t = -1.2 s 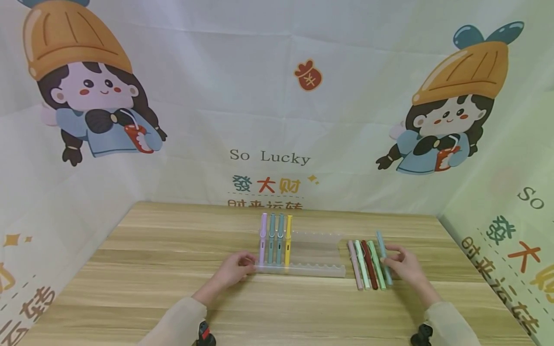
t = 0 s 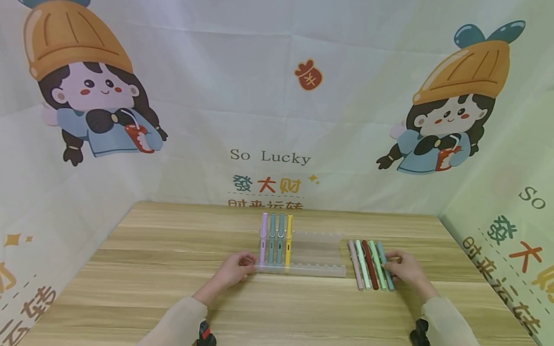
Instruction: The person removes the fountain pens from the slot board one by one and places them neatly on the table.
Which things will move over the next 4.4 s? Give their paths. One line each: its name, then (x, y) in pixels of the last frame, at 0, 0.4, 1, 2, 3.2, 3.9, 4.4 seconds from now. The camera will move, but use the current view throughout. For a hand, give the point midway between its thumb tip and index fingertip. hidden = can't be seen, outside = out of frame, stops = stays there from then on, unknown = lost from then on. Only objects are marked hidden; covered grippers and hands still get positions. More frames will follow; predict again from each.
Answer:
right hand: (372, 255) (373, 252) (359, 244) (320, 243) (285, 234) (282, 233) (284, 227)

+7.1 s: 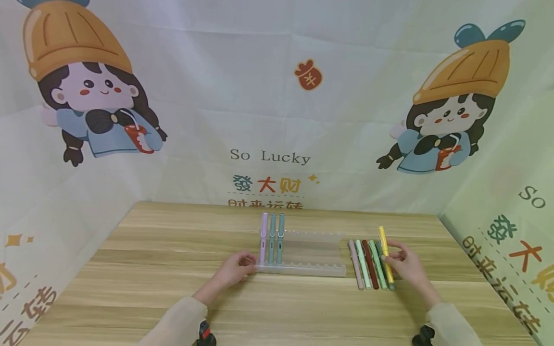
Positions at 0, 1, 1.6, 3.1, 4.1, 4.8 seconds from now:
yellow fountain pen: (386, 255) (394, 264) stops
right hand: (371, 244) (379, 255) (380, 253) (317, 239) (283, 234) (276, 234)

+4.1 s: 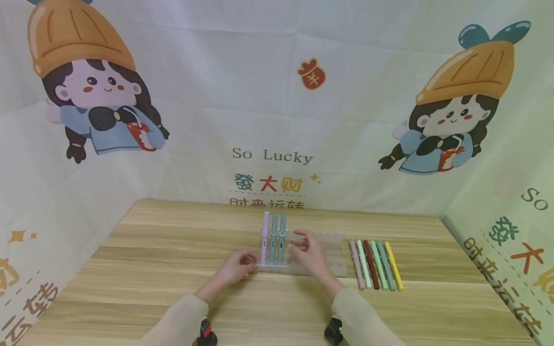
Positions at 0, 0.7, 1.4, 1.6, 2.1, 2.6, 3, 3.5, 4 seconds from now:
gray-blue fountain pen: (282, 238) (282, 238) (282, 238) (283, 235) (289, 235) (304, 237) (318, 239) (339, 240) (361, 243)
right hand: (284, 233) (277, 233) (276, 230) (277, 227) (283, 225) (296, 227) (309, 229) (329, 229) (347, 232)

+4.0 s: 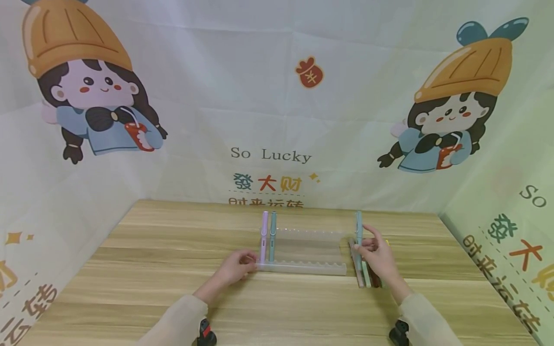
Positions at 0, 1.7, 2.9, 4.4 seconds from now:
gray-blue fountain pen: (360, 241) (408, 266) (402, 264) (402, 264)
right hand: (347, 231) (391, 255) (386, 255) (339, 242)

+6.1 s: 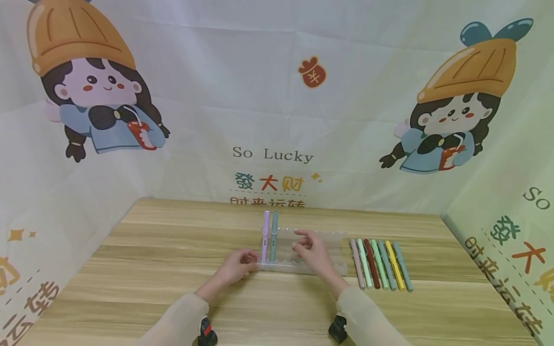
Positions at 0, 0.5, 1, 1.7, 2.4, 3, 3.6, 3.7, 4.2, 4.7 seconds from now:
teal fountain pen: (274, 236) (274, 236) (274, 236) (273, 236) (277, 233) (292, 232) (315, 235) (320, 236) (340, 238) (360, 242)
right hand: (287, 233) (278, 229) (272, 228) (269, 229) (272, 224) (286, 223) (307, 224) (311, 225) (329, 228) (348, 231)

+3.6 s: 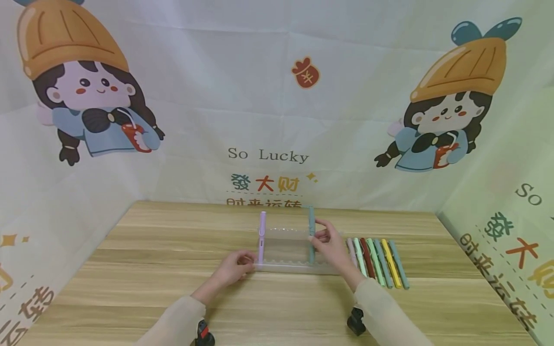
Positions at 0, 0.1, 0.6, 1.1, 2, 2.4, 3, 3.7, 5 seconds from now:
teal fountain pen: (312, 235) (316, 236) (337, 238) (357, 241) (388, 252) (398, 256) (411, 261) (410, 266) (408, 265)
right hand: (303, 224) (307, 225) (326, 228) (344, 231) (372, 239) (382, 242) (393, 250) (394, 253) (386, 243)

